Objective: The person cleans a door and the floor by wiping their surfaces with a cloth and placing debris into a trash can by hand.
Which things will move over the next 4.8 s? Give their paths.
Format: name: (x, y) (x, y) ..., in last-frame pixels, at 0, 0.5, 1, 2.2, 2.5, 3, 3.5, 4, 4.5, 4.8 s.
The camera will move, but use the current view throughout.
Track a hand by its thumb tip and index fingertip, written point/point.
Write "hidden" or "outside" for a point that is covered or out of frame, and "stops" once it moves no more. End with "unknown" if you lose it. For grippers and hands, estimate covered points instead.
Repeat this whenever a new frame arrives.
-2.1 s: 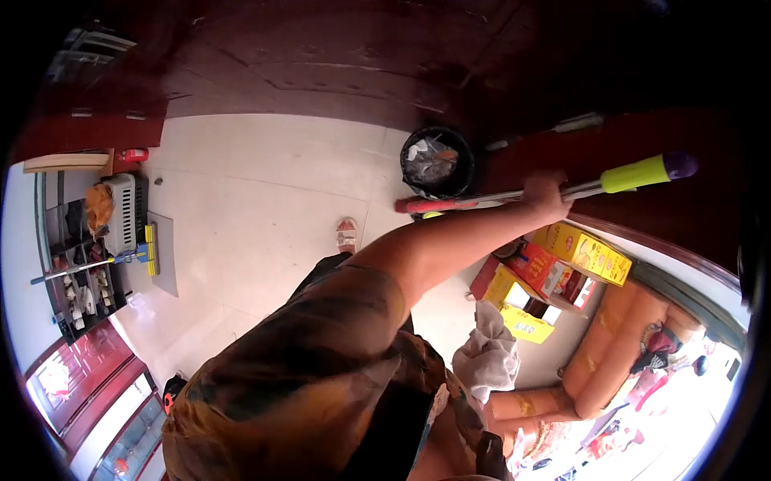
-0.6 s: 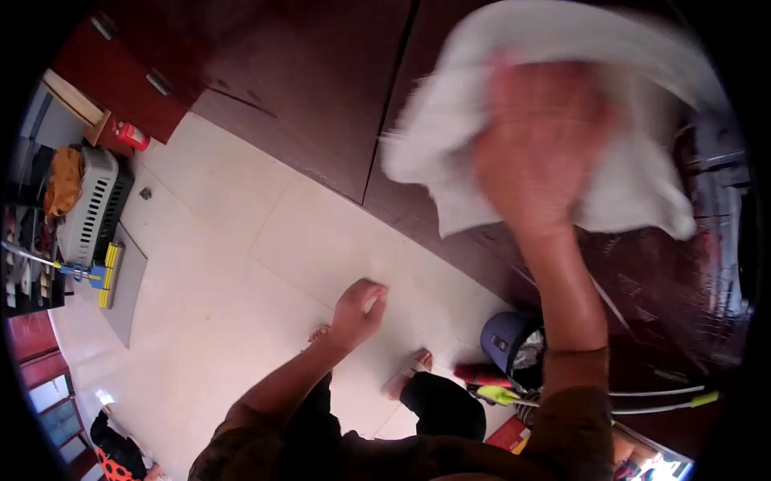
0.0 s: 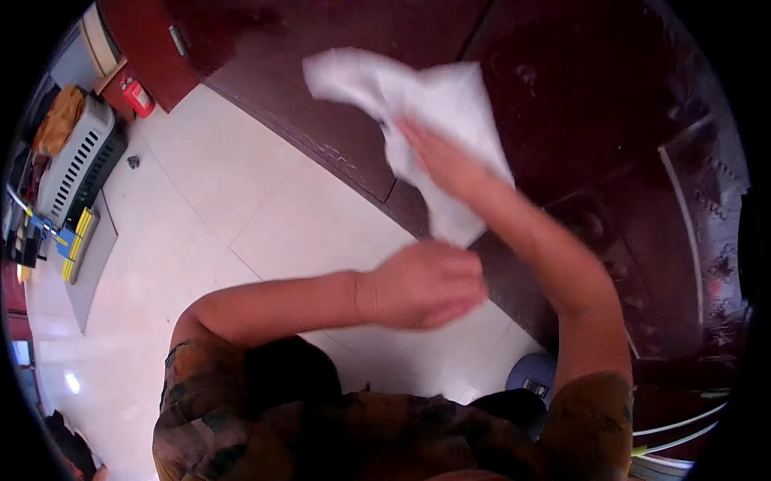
white cleaning cloth: (434, 120) (359, 41) (315, 19) (285, 88) (276, 140) (317, 142) (465, 148) (449, 229) (526, 224) (599, 344)
left hand: (463, 301)/(473, 299) (318, 263)/(322, 256) (250, 234)/(231, 227) (251, 234)/(232, 226) (251, 234)/(232, 225) (249, 233)/(230, 225) (250, 231)/(230, 223) (245, 252)/(231, 233) (305, 235)/(308, 220) (266, 228)/(271, 213)
right hand: (425, 150)/(399, 111) (344, 66)/(322, 44) (283, 7)/outside (269, 81)/(251, 67) (257, 142)/(257, 138) (302, 152)/(301, 146) (472, 167)/(472, 147) (433, 227)/(426, 217) (517, 219)/(522, 196) (593, 340)/(607, 330)

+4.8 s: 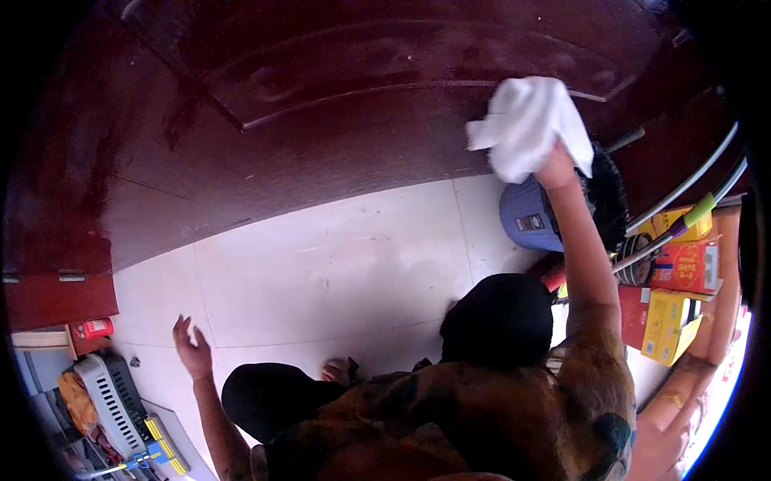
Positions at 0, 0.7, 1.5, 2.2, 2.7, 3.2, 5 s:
white cleaning cloth: (530, 126) (500, 111) (604, 97) (619, 25) (649, 21) outside hidden
left hand: (194, 329)/(188, 318) (249, 278)/(252, 253) (257, 262)/(261, 254) (239, 270)/(242, 263) (235, 269)/(237, 263) (233, 277)/(235, 270) (203, 302)/(204, 296)
right hand: (519, 128)/(521, 103) (505, 112)/(498, 99) (646, 94)/(638, 80) outside unknown

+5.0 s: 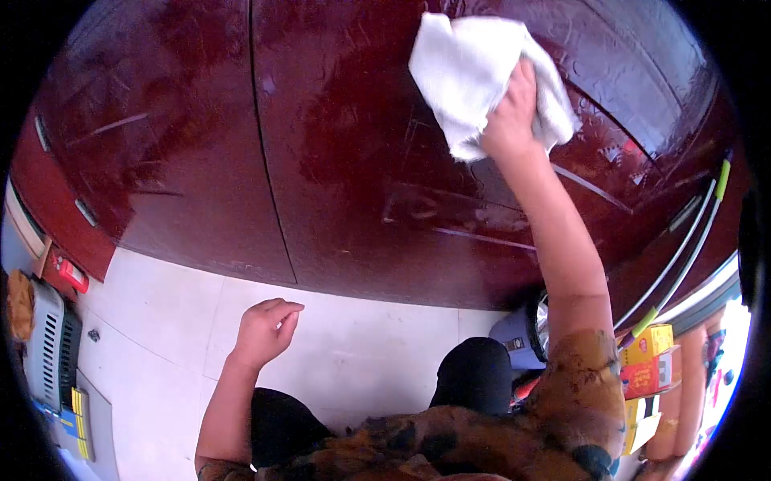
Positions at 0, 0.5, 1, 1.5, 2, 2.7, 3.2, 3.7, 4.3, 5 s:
white cleaning cloth: (484, 82) (571, 201) (573, 206) (446, 178) (419, 215) (409, 238) (542, 246) (433, 238) (565, 267) (506, 264)
left hand: (295, 314)/(300, 310) (300, 319)/(305, 315) (329, 330)/(333, 327) (336, 326)/(337, 323) (323, 333)/(328, 328) (330, 336)/(336, 331) (336, 329)/(338, 328) (340, 337)/(343, 335) (343, 331)/(349, 325) (453, 294)/(458, 287)
right hand: (445, 100)/(438, 67) (559, 180)/(571, 166) (555, 195)/(572, 174) (435, 173)/(440, 163) (402, 224)/(391, 214) (392, 248)/(388, 222) (535, 238)/(545, 223) (440, 248)/(435, 216) (557, 263)/(562, 250) (509, 265)/(525, 247)

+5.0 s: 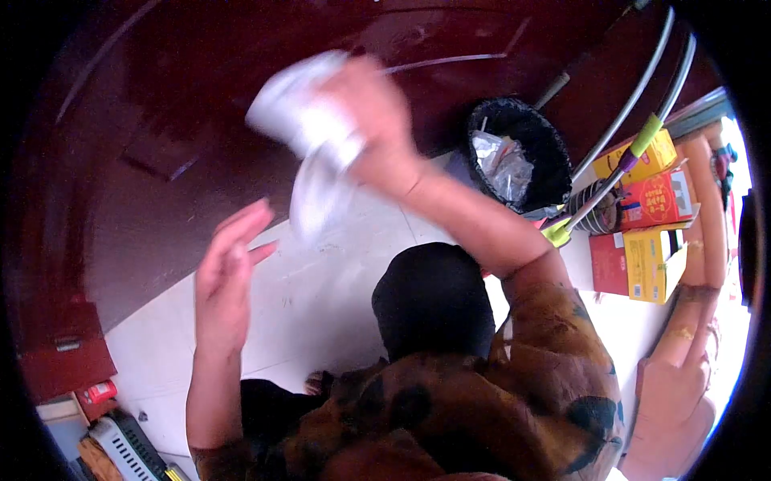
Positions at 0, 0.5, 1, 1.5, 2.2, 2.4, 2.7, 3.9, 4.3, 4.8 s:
white cleaning cloth: (313, 130) (483, 146) (614, 204) (632, 197) (625, 178) (637, 190) (642, 219) (421, 141) outside (395, 1)
purple trash can with black liner: (512, 162) (512, 162) (509, 186) (512, 211) (509, 211) (511, 214) (520, 220) stops
pair of brooms with metal handles and green grips: (624, 156) (624, 156) (624, 156) (628, 158) (621, 172) (630, 180) (635, 195) (609, 169) stops
left hand: (233, 243)/(253, 215) (416, 178)/(399, 168) (485, 181)/(484, 178) (493, 201)/(478, 208) (494, 183)/(480, 186) (491, 181)/(479, 186) (501, 180)/(495, 187) (311, 79)/(323, 65) (188, 8)/outside (187, 12)/outside
right hand: (330, 124)/(326, 83) (487, 158)/(503, 132) (615, 201)/(627, 190) (634, 193)/(642, 187) (625, 178)/(612, 140) (641, 194)/(628, 155) (650, 217)/(636, 174) (430, 128)/(425, 132) (343, 6)/outside (359, 9)/outside

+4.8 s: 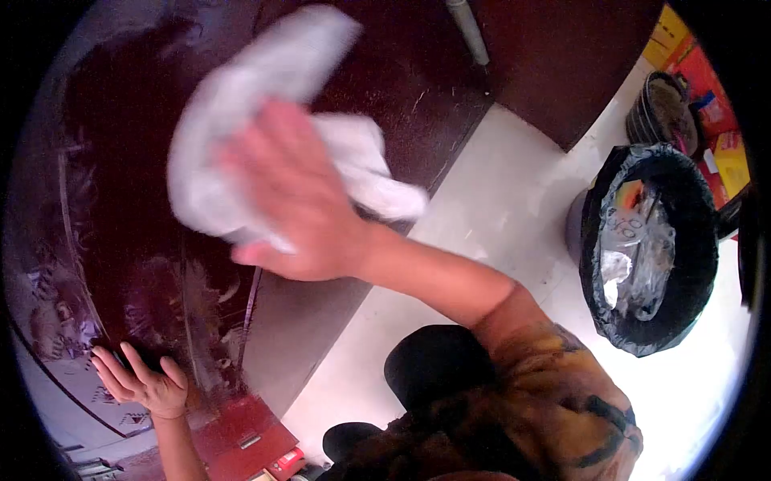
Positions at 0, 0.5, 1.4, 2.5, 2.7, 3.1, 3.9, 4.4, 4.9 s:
white cleaning cloth: (277, 132) (333, 94) (255, 30) hidden hidden hidden (516, 91) (536, 59) (583, 115)
right hand: (256, 202)/(266, 122) (301, 154)/(307, 89) (235, 98)/(237, 31) unknown

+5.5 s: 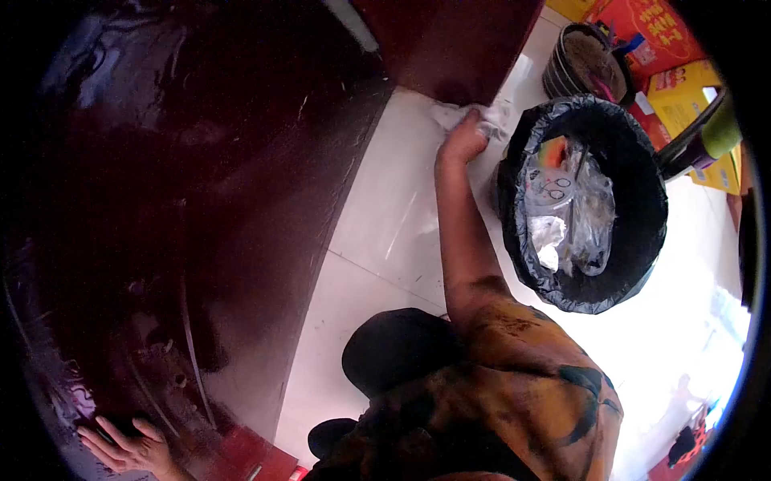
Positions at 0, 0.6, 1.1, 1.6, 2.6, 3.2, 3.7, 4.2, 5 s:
white cleaning cloth: (472, 118) (383, 71) (346, 42) (311, 119) (293, 119) (349, 74) (328, 99) (259, 318) (281, 188)
right hand: (469, 112)/(469, 117) (378, 63)/(383, 66) (322, 36)/(324, 12) (305, 149)/(290, 120) (265, 105)/(285, 69) (314, 96)/(333, 79) (240, 78)/(248, 36) (225, 374)/(209, 359) (214, 204)/(213, 166)

